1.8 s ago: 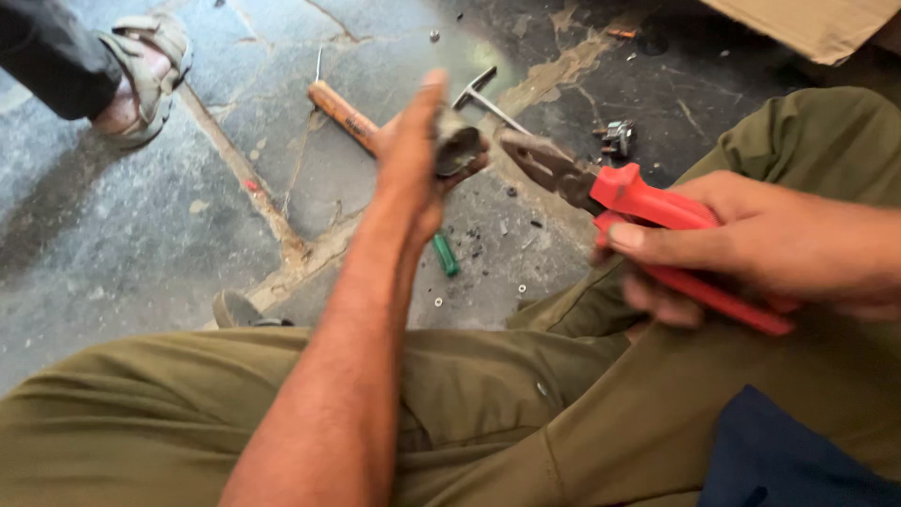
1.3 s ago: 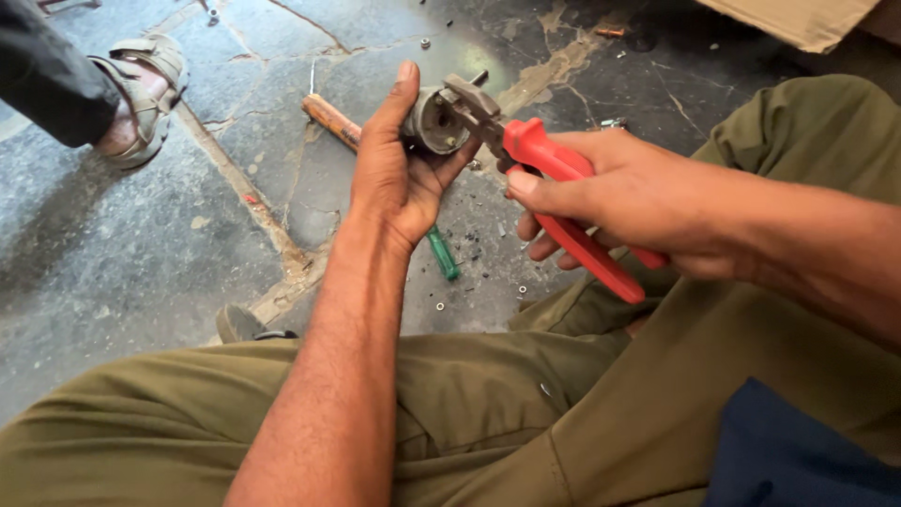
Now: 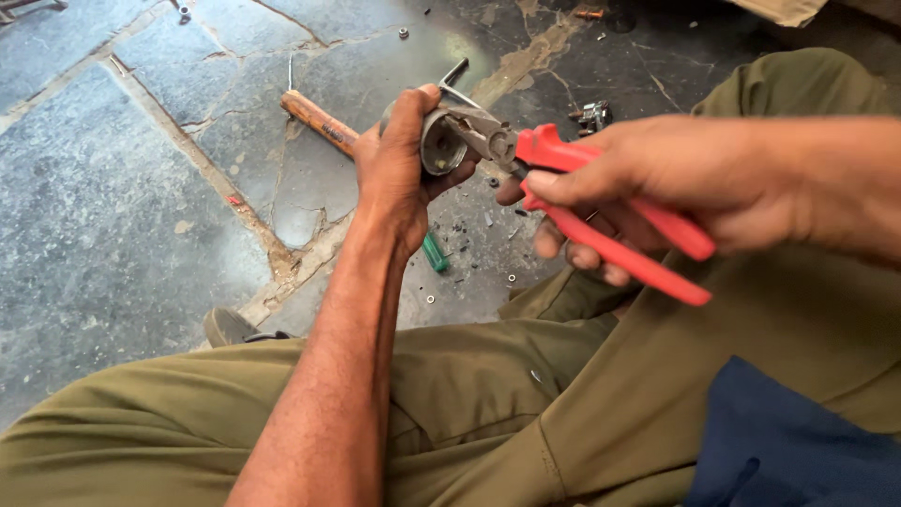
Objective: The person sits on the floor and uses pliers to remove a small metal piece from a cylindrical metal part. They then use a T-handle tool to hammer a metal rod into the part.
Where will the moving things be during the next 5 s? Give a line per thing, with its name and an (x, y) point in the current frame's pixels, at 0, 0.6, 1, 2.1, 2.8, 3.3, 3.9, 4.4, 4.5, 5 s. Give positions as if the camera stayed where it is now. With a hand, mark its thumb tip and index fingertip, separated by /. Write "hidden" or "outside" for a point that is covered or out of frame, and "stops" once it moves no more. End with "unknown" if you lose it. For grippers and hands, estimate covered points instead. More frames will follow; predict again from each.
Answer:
red-handled pliers: (563, 179) (590, 166) (528, 174) (586, 207) (571, 183) (448, 207) (465, 185) (599, 214) (615, 217) (548, 157)
cylindrical metal part: (435, 139) (420, 131) (429, 121) (439, 130) (417, 118) (334, 120) (356, 125) (430, 121) (439, 134) (369, 147)
left hand: (427, 90)/(445, 109) (386, 87)/(435, 102) (397, 71)/(447, 97) (457, 92)/(461, 114) (382, 61)/(410, 90) (278, 74)/(321, 82) (344, 71)/(351, 96) (467, 101)/(446, 102) (477, 117)/(453, 116) (330, 100)/(366, 113)
right hand: (541, 184)/(538, 211) (578, 160)/(564, 188) (488, 170)/(497, 205) (555, 216)/(586, 250) (532, 191)/(558, 246) (412, 194)/(418, 232) (413, 183)/(448, 217) (556, 228)/(599, 262) (571, 234)/(617, 267) (515, 147)/(511, 169)

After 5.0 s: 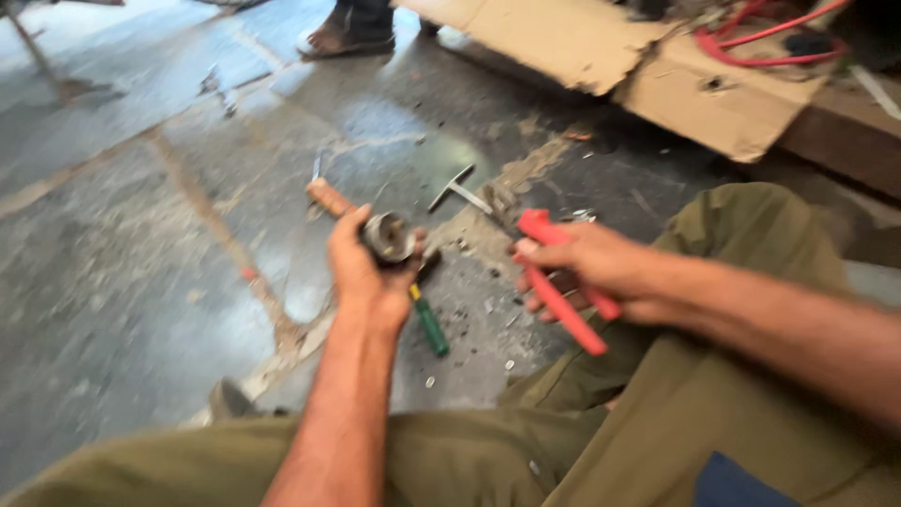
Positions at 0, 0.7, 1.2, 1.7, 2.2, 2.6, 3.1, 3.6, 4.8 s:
red-handled pliers: (546, 256) (476, 284) (456, 285) (497, 290) (610, 358) (474, 281) (466, 283) (534, 303) (529, 232)
cylindrical metal part: (389, 238) (373, 239) (399, 238) (396, 222) (363, 228) (373, 226) (401, 237) (420, 226) (392, 254)
left hand: (361, 199)/(388, 209) (348, 202)/(372, 204) (372, 204)/(399, 214) (408, 199)/(409, 208) (358, 188)/(352, 199) (336, 189)/(361, 194) (387, 195)/(397, 213) (443, 204)/(418, 211) (372, 224)/(385, 240)
right hand: (518, 247)/(513, 265) (459, 302)/(455, 300) (426, 291)/(439, 304) (469, 291)/(502, 330) (631, 398)/(653, 401) (445, 302)/(456, 315) (437, 296)/(453, 312) (498, 304)/(507, 333) (519, 260)/(527, 217)

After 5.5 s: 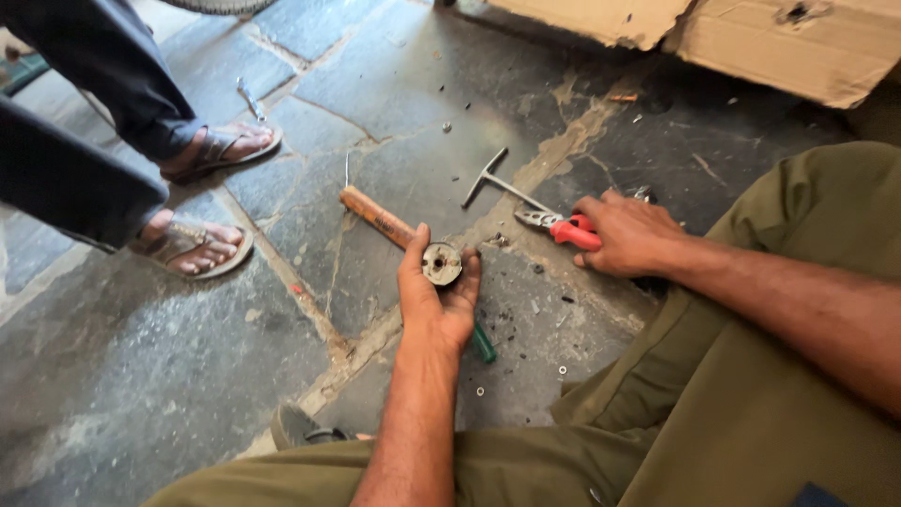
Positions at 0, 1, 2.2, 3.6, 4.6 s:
red-handled pliers: (577, 232) (576, 234) (581, 232) (577, 234) (447, 291)
cylindrical metal part: (441, 265) (455, 250) (432, 232) (338, 212) (372, 222)
left hand: (420, 228)/(440, 243) (472, 245)/(466, 253) (447, 227)/(426, 228) (300, 215)/(333, 180) (322, 192)/(377, 191)
right hand: (578, 264)/(578, 213) (577, 271)/(577, 210) (581, 269)/(578, 209) (580, 262)/(576, 209) (427, 311)/(431, 305)

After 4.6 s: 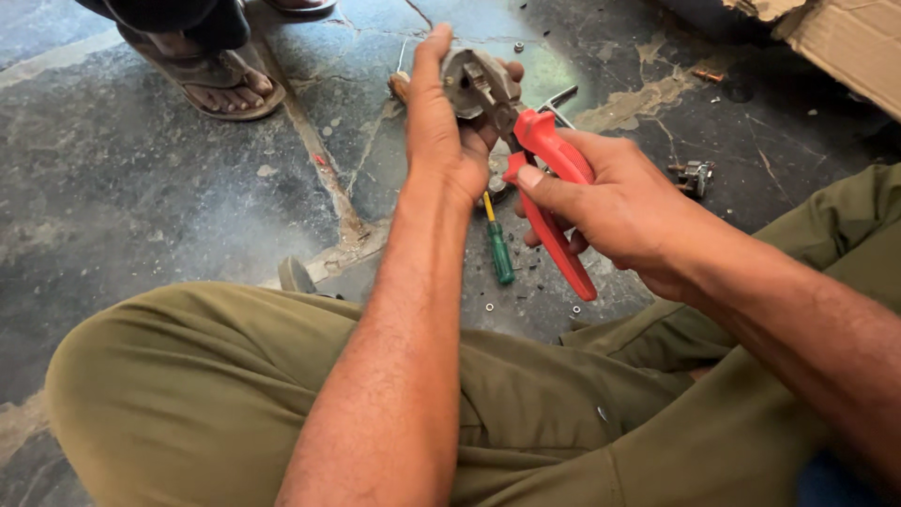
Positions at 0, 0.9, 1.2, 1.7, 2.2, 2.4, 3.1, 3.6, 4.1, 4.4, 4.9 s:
red-handled pliers: (541, 163) (637, 211) (681, 209) (658, 180) (609, 176) (625, 193) (655, 140) (601, 240) (620, 192) (569, 196) (579, 181)
cylindrical metal part: (472, 85) (530, 99) (538, 107) (510, 93) (516, 108) (516, 106) (500, 106) (474, 102) (459, 127) (473, 113) (480, 112)
left hand: (440, 26)/(487, 54) (561, 77)/(538, 80) (578, 99)/(552, 82) (524, 66)/(516, 58) (515, 65)/(525, 89) (542, 67)/(530, 82) (471, 61)/(511, 86) (432, 69)/(487, 95) (415, 73)/(445, 87) (421, 66)/(457, 77) (423, 62)/(486, 78)
right hand: (518, 173)/(512, 179) (602, 224)/(624, 248) (651, 226)/(697, 259) (633, 201)/(643, 229) (580, 198)/(596, 217) (587, 215)/(612, 250) (648, 169)/(671, 153) (591, 275)/(613, 219) (596, 204)/(585, 210) (553, 198)/(532, 214) (558, 173)/(544, 196)

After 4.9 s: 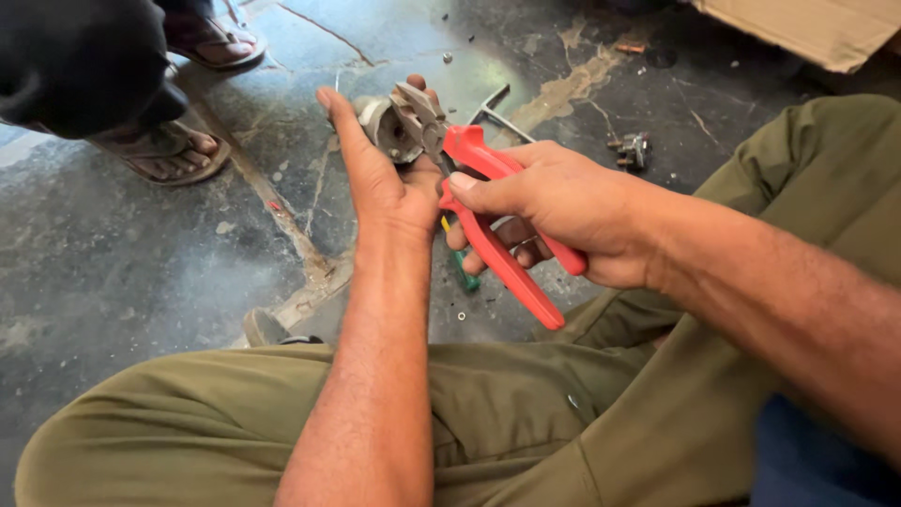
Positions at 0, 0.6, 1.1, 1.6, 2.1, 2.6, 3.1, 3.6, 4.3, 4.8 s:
red-handled pliers: (479, 186) (479, 200) (523, 212) (603, 113) (583, 142) (586, 147) stops
cylindrical metal part: (389, 128) (404, 131) (408, 142) (428, 165) (434, 173) (431, 176) (434, 178) (433, 178) (427, 169) (418, 161)
left hand: (316, 94)/(388, 93) (356, 89)/(398, 98) (387, 88)/(400, 101) (399, 124)/(414, 139) (403, 141)/(427, 147) (400, 150)/(424, 151) (404, 151)/(429, 152) (402, 152)/(428, 153) (395, 144)/(423, 146) (384, 146)/(424, 143)
right hand: (454, 184)/(451, 207) (455, 183)/(448, 212) (501, 211)/(484, 231) (592, 136)/(605, 116) (574, 163)/(596, 138) (579, 171)/(597, 142) (579, 177)/(596, 140) (576, 183)/(595, 140) stops

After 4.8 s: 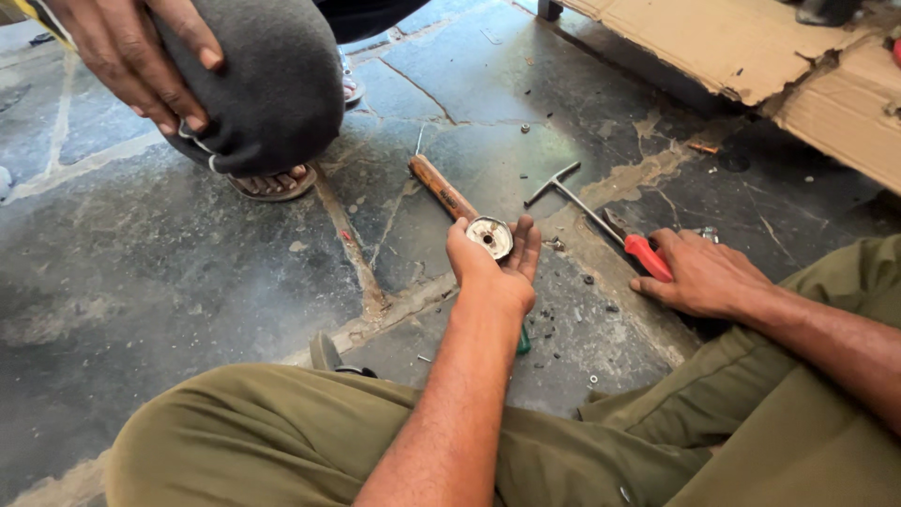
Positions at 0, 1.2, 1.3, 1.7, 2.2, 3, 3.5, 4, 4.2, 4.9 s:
red-handled pliers: (645, 255) (610, 310) stops
cylindrical metal part: (489, 238) (512, 266) (511, 261) (488, 249) (469, 230) (466, 188) (463, 187) (467, 191) (467, 190) (474, 202)
metal T-handle wrench: (608, 230) (608, 230) (608, 230) (612, 217) (649, 148) (608, 260) (618, 217) (781, 224) (626, 225) (657, 150)
left hand: (461, 219)/(497, 222) (505, 222)/(490, 247) (504, 228)/(493, 245) (517, 236)/(496, 243) (511, 210)/(469, 212) (520, 192)/(454, 158) (516, 188)/(449, 159) (516, 196)/(449, 161) (515, 194)/(448, 159) (520, 202)/(450, 169)
right hand: (634, 285)/(656, 247) (635, 278)/(655, 249) (641, 282)/(654, 256) (646, 244)/(658, 230) (681, 217)/(675, 224) (712, 355)/(683, 305) (702, 339)/(690, 278) (772, 319)/(776, 254) (707, 319)/(694, 261) (750, 284)/(741, 224)

